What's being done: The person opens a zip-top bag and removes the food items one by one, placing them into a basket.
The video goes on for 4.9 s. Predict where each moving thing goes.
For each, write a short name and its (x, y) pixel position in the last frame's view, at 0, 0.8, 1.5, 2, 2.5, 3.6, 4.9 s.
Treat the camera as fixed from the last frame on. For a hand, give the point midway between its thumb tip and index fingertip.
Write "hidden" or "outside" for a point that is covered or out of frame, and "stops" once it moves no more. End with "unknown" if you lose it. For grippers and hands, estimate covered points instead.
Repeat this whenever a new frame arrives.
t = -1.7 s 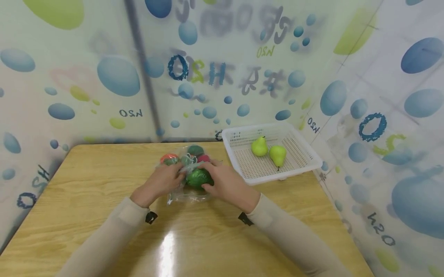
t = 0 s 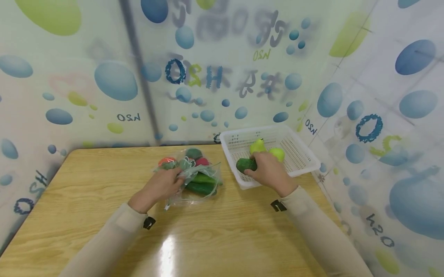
dark green avocado: (246, 165) (247, 176) (243, 165) (240, 156) stops
right hand: (244, 168) (241, 172) (219, 170) (191, 188) (197, 192) (198, 195) (210, 183)

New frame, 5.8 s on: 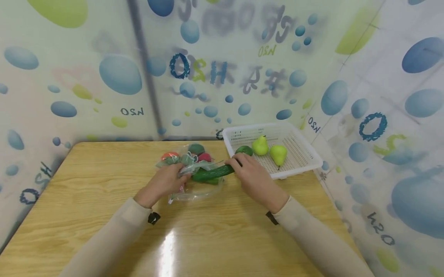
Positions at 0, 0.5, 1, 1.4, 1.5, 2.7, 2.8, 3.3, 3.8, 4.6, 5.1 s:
dark green cucumber: (214, 173) (229, 168) (241, 161) (251, 158) (252, 158) (265, 173) stops
green pepper: (210, 181) (210, 181) (210, 181) (210, 181) (210, 181) (210, 181) (210, 181) (210, 181) (210, 181) (198, 175) (198, 177)
right hand: (229, 168) (240, 163) (250, 159) (260, 156) (261, 156) (265, 165) (264, 162) (246, 157) (224, 163) (197, 186) (203, 184)

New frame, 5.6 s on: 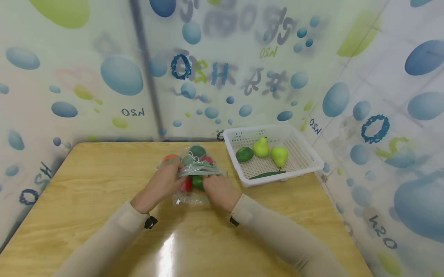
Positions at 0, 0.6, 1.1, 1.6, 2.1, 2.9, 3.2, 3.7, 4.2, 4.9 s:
green pepper: (198, 182) (197, 182) (198, 184) (203, 180) (207, 179) (220, 166) (232, 157) (250, 150) (258, 159) (263, 166)
right hand: (205, 185) (204, 188) (206, 188) (212, 182) (214, 179) (225, 165) (234, 157) (251, 151) (260, 159) (252, 153)

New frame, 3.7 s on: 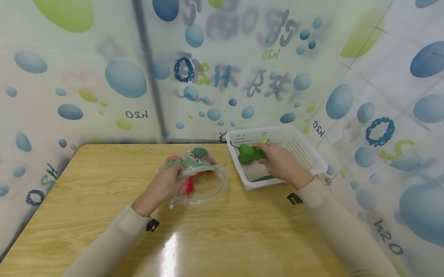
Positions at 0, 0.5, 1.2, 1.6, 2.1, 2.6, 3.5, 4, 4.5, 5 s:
green pepper: (253, 152) (260, 161) (265, 169) stops
red apple: (187, 187) (187, 187) (187, 187) (187, 187) (187, 187) (187, 187) (203, 183) (207, 175) (224, 156) (245, 144)
right hand: (253, 154) (263, 161) (254, 155) (238, 149) (203, 170) (198, 176) (193, 178) (196, 170) (211, 151) (234, 139)

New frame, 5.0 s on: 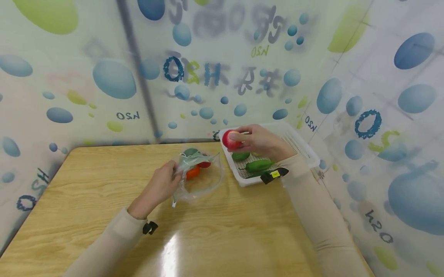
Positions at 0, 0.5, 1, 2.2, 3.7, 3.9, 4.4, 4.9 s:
clear zip-top bag: (198, 175) (195, 175) (194, 175) (194, 176) (189, 179) stops
red apple: (232, 140) (257, 135) (276, 136) (287, 161) stops
left hand: (177, 174) (175, 174) (174, 173) (177, 175) (189, 168) (188, 168) (188, 168) (186, 172)
right hand: (226, 137) (251, 134) (273, 134) (266, 148) (192, 190) (192, 191) (193, 185) (192, 182)

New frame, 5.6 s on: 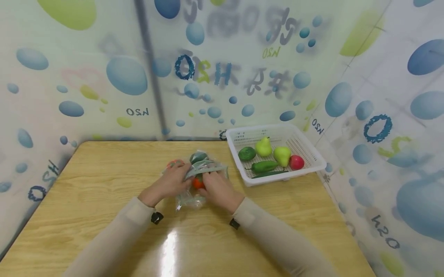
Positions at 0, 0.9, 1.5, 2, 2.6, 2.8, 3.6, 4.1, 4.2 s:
orange persimmon: (198, 182) (199, 185) (199, 184) (205, 178) (231, 156) (242, 152) (247, 159) (252, 158) (251, 159)
right hand: (196, 179) (194, 182) (191, 184) (197, 180) (222, 157) (234, 152) (241, 161) (242, 158) (241, 158)

